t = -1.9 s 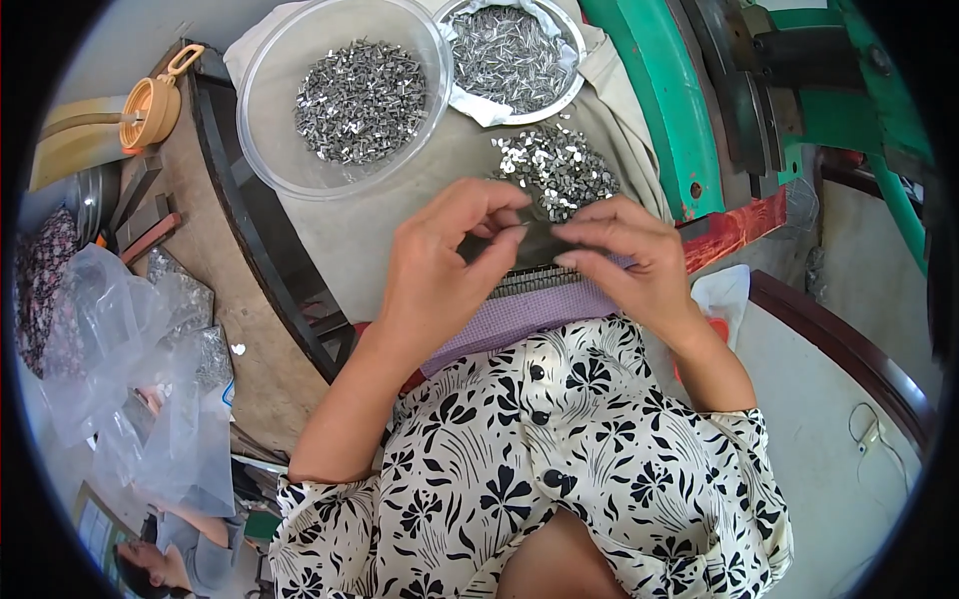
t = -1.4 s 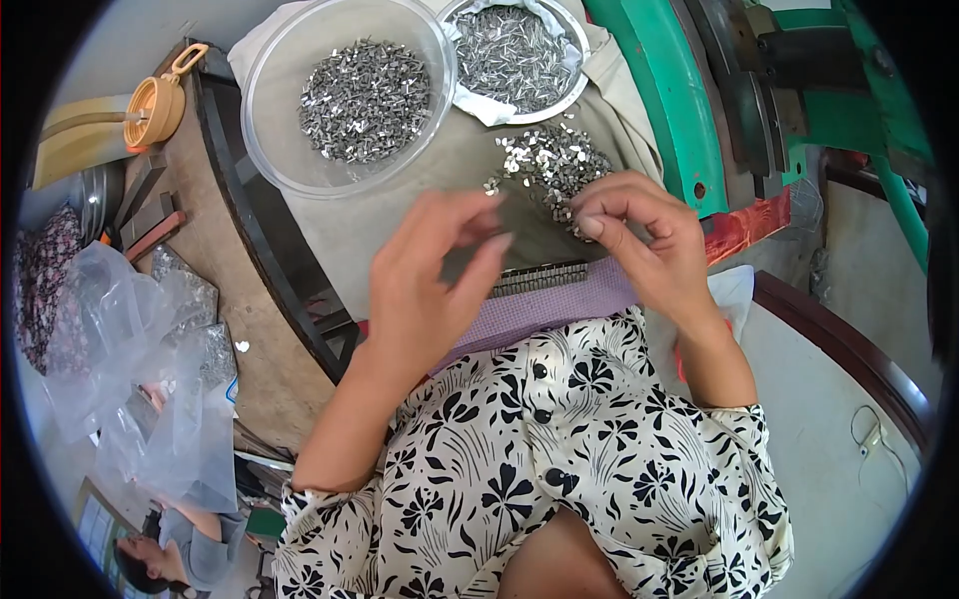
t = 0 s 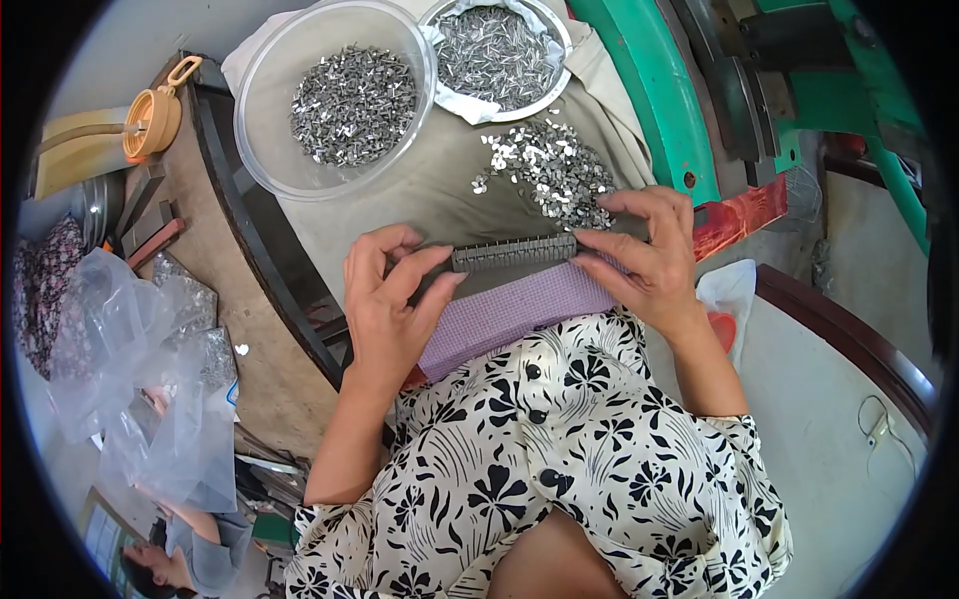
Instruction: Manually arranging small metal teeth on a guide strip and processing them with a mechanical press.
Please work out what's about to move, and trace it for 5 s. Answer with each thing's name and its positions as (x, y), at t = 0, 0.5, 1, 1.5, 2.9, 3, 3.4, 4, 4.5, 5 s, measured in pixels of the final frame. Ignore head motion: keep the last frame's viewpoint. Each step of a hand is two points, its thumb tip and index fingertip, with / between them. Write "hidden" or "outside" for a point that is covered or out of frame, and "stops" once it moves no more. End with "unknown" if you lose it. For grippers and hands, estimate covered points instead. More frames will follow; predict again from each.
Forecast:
slotted dark metal guide strip: (514, 252) (502, 313) (502, 319) (494, 321) (519, 279) (520, 279) (518, 278) (521, 275) (495, 289) (499, 286)
flat dark metal cover bar: (682, 223) (682, 223) (682, 223) (682, 223) (682, 223) (682, 223) (682, 223) (668, 281) (493, 287) (497, 285)
left hand: (447, 283)/(438, 253) (445, 341)/(437, 316) (445, 348)/(439, 327) (436, 353)/(431, 335) (460, 312)/(454, 286) (461, 311)/(455, 286) (461, 314)/(451, 284) (443, 286)/(427, 289) (453, 284)/(438, 293) (472, 296)/(454, 299)
right hand: (583, 265)/(585, 236) (565, 321)/(561, 296) (551, 296)/(550, 286) (561, 293)/(556, 284) (576, 265)/(574, 255) (574, 263)/(573, 253) (637, 258)/(640, 243) (661, 303)/(673, 268) (527, 296)/(520, 271) (531, 302)/(523, 271)

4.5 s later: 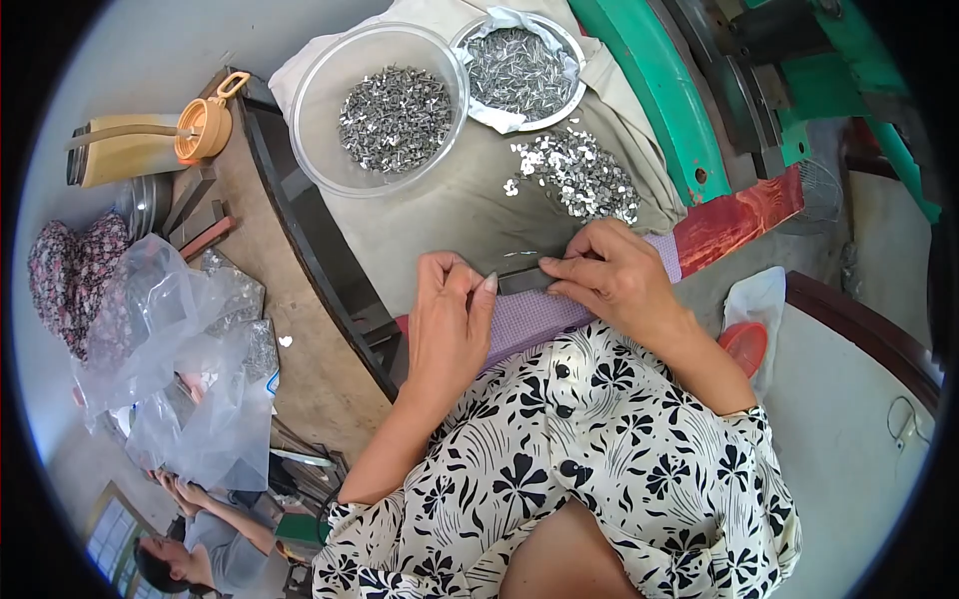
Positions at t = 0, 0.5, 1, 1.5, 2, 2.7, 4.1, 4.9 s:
slotted dark metal guide strip: (527, 286) (531, 284) (549, 295) (559, 278) (763, 148) (743, 128) (702, 118) (696, 67)
flat dark metal cover bar: (524, 279) (528, 279) (550, 289) (564, 273) (768, 145) (749, 125) (706, 114) (698, 63)
left hand: (488, 281)/(474, 290) (506, 293)/(489, 296) (502, 314)/(491, 291) (506, 292)/(513, 264) (732, 107)/(750, 94) (729, 178)/(765, 150) (707, 161)/(709, 52) (712, 103)/(694, 11)
right hand: (557, 292)/(550, 267) (561, 299)/(553, 268) (594, 293)/(598, 271) (604, 283)/(611, 260) (776, 190)/(791, 178) (745, 187)/(763, 175) unknown

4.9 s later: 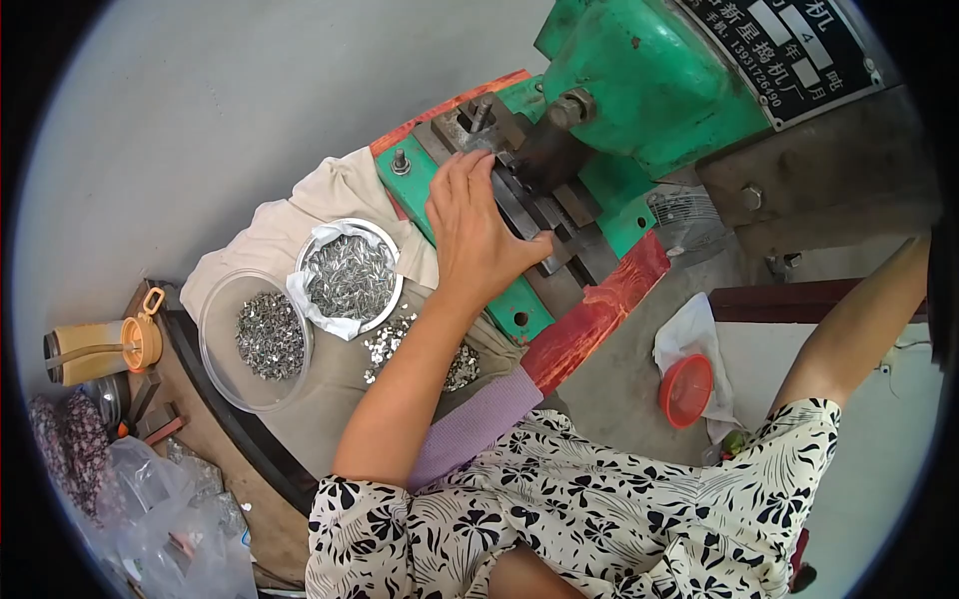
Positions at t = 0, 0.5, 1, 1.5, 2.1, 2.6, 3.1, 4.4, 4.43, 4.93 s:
slotted dark metal guide strip: (518, 207) (529, 207) (533, 198) (528, 200) (541, 231) (552, 258) hidden (234, 312) (236, 312) (330, 370)
flat dark metal cover bar: (518, 204) (528, 205) (531, 196) (528, 197) (537, 229) (545, 258) hidden (317, 349) (334, 359) (575, 350)

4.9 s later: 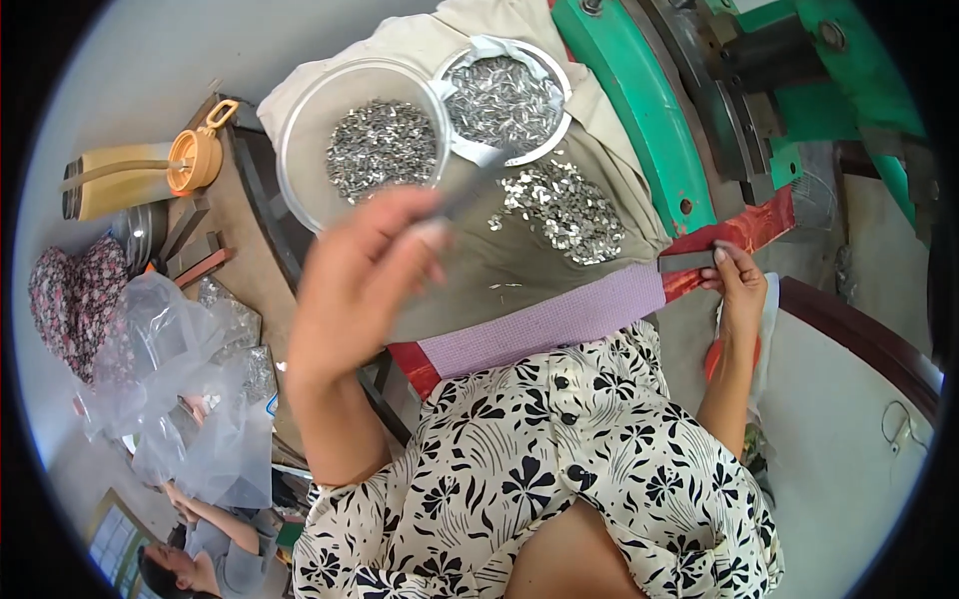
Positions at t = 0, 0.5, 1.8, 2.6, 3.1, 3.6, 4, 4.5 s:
slotted dark metal guide strip: (466, 192) (539, 325) stops
cloth-lined steel bowl of metal pins: (502, 100) (502, 100) (502, 100) (502, 100) (502, 100) (499, 108) (501, 106) (546, 100)
left hand: (432, 233)/(442, 205) (521, 343)/(501, 323) (493, 317)/(490, 304) (490, 316)/(487, 308) (483, 310)/(478, 307) (484, 288)/(479, 282) (483, 285)/(480, 276) (477, 279)/(478, 265)
right hand: (715, 252)/(712, 242) (687, 264)/(693, 254) (533, 290)/(528, 277) (515, 233)/(502, 219) (521, 248)/(512, 237) (507, 68)/(513, 43) (504, 55)/(514, 45) (550, 36)/(551, 27)

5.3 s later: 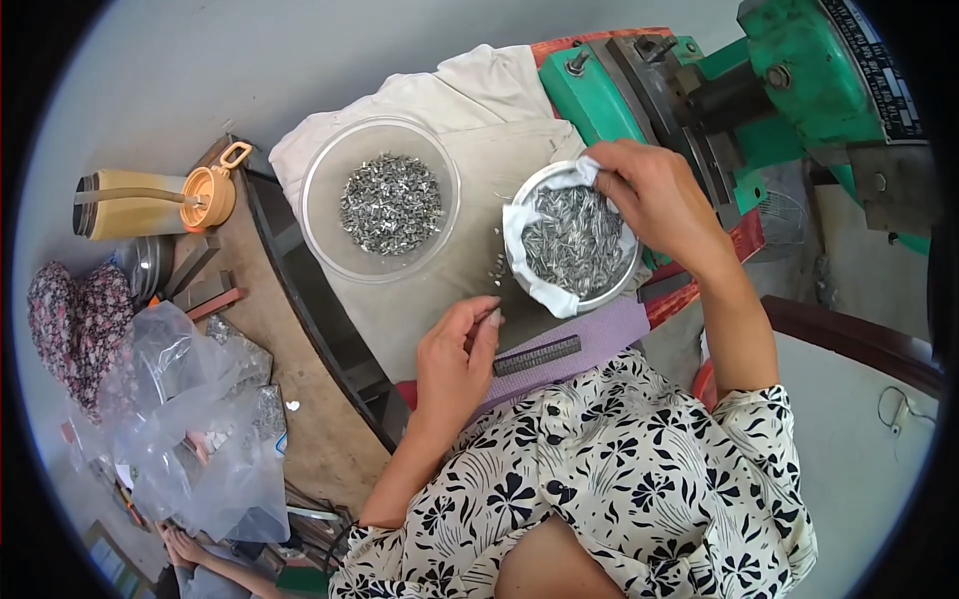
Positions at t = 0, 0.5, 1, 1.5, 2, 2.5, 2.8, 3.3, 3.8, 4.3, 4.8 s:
cloth-lined steel bowl of metal pins: (575, 238) (563, 246) (555, 261) (545, 283) (558, 283) (548, 284) (548, 300) stops
left hand: (487, 317)/(489, 301) (486, 318)/(486, 304) (472, 299)/(481, 273) (465, 283)/(496, 251) (421, 257)/(494, 217) (424, 252)/(498, 212) (425, 258)/(505, 210) (431, 257)/(497, 221) (435, 252)/(507, 225) stops
right hand: (600, 177)/(592, 160) (592, 190)/(587, 174) (580, 201)/(576, 186) (586, 231)/(572, 215) (628, 234)/(601, 212) (618, 233)/(592, 218) (613, 243)/(588, 234) (609, 242)/(585, 228) (601, 240)/(579, 230) stops

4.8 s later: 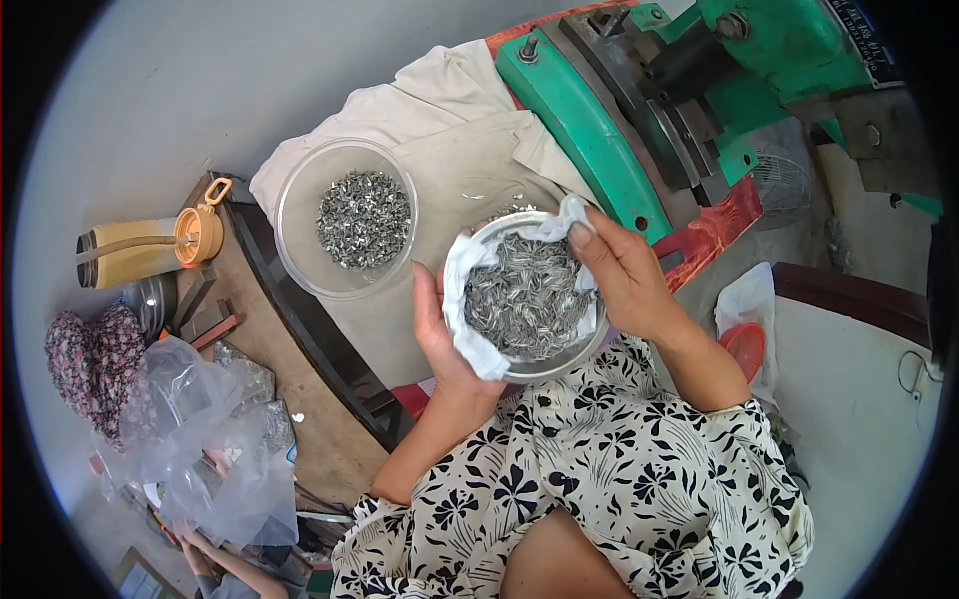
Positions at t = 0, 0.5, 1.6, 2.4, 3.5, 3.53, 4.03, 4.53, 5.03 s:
cloth-lined steel bowl of metal pins: (527, 295) (526, 303) (516, 290) (510, 156) (455, 151) stops
left hand: (410, 262)/(473, 224) (407, 263)/(474, 225) (414, 266)/(472, 227) (408, 261)/(450, 229) (459, 348)/(457, 338) (461, 347)/(459, 337) (474, 345)/(470, 336) stops
right hand: (566, 232)/(550, 227) (566, 236)/(543, 228) (556, 238)/(540, 222) (517, 98)/(513, 85) (515, 251)/(509, 241) (516, 273)/(510, 262) (494, 332)/(487, 319) (513, 342)/(507, 332) (508, 167)/(508, 154)

